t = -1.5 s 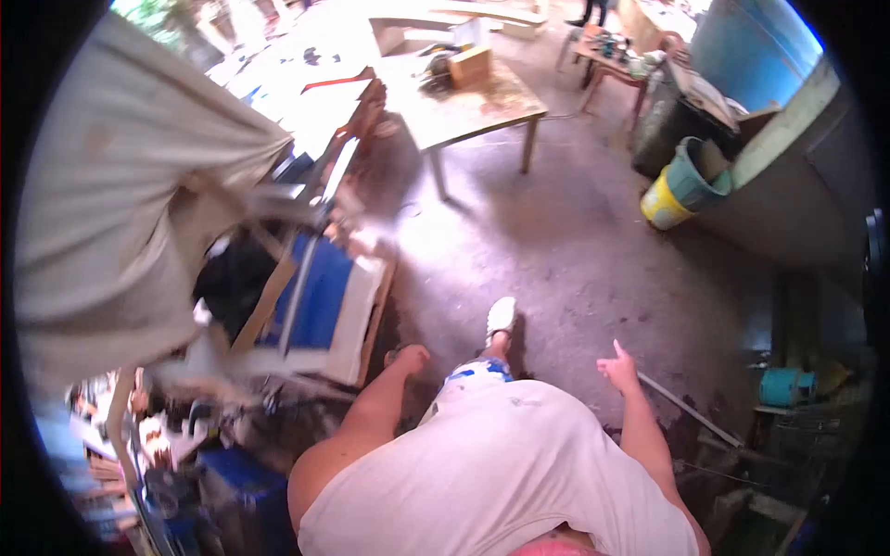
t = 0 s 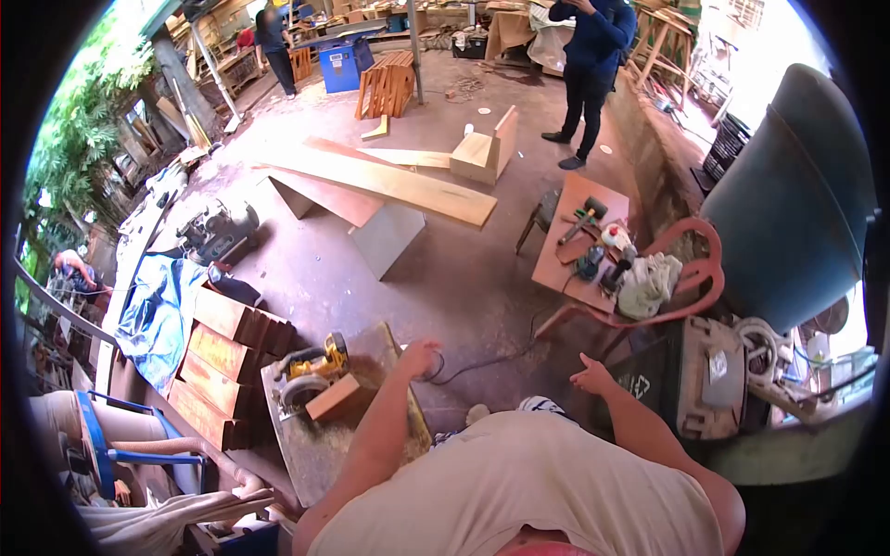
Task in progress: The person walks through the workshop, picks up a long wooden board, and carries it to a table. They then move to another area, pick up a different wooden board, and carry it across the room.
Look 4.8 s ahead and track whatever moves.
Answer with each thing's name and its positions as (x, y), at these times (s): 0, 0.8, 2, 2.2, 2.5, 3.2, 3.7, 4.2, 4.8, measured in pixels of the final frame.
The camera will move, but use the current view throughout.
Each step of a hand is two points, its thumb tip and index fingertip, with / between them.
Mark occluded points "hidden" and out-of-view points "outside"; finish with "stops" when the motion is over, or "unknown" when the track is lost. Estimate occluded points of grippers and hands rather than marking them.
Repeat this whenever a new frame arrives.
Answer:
left hand: (429, 360)/(437, 346) (396, 293)/(396, 293) (430, 155)/(423, 161) (442, 166)/(440, 178) (369, 159)/(364, 169) (319, 108)/(317, 115) (282, 103)/(281, 108) (274, 98)/(272, 101) (273, 72)/(274, 73)
right hand: (577, 381)/(581, 356) (506, 195)/(500, 185) (467, 111)/(462, 113) (430, 88)/(425, 90) (431, 93)/(430, 93) (361, 75)/(361, 76) (327, 62)/(327, 63) (335, 72)/(333, 73) (302, 53)/(303, 53)

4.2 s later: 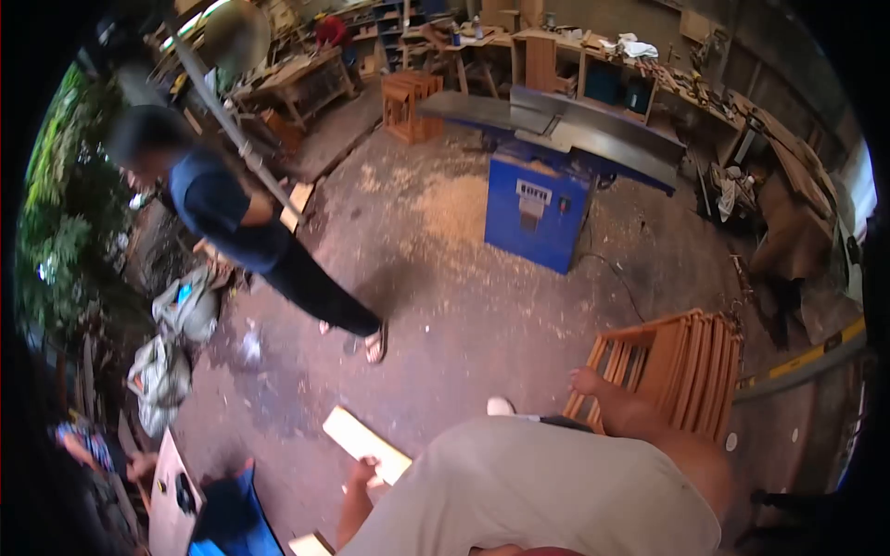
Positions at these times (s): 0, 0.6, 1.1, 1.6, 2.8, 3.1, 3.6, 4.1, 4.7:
left hand: (379, 463)/(372, 459) (357, 231)/(358, 229) (339, 194)/(339, 192) (306, 136)/(307, 145) (322, 69)/(321, 74) (341, 55)/(340, 58) (357, 49)/(357, 52) (369, 36)/(369, 37) (356, 47)/(355, 50)
right hand: (571, 386)/(564, 379) (451, 185)/(451, 182) (386, 105)/(383, 104) (395, 110)/(397, 111) (372, 63)/(376, 64) (378, 59)/(380, 60) (376, 40)/(376, 40) (372, 29)/(372, 30) (365, 30)/(366, 31)

